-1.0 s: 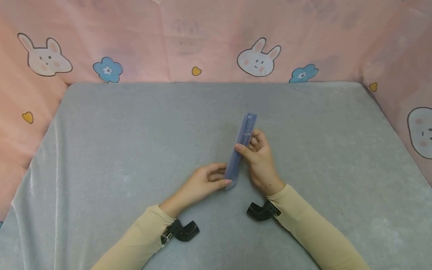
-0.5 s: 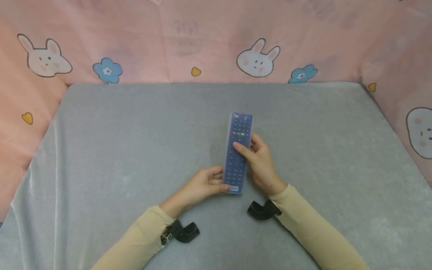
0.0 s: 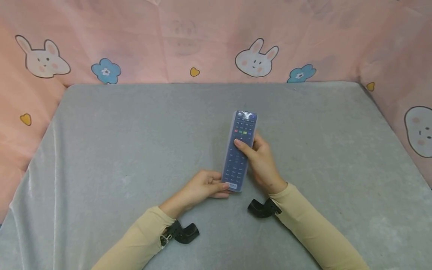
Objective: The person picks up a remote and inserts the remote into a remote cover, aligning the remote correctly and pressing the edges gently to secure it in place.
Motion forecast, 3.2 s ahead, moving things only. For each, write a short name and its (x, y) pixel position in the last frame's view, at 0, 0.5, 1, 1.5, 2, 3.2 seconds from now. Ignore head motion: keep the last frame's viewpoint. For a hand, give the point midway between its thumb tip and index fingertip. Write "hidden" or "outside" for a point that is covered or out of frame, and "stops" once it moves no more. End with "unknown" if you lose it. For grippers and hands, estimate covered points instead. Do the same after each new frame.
remote control in translucent blue cover: (239, 151) (239, 153) (240, 154) (239, 150) (223, 141) (220, 148)
left hand: (237, 183) (239, 186) (240, 187) (241, 182) (228, 168) (219, 170)
right hand: (242, 135) (241, 138) (244, 139) (241, 138) (231, 150) (231, 154)

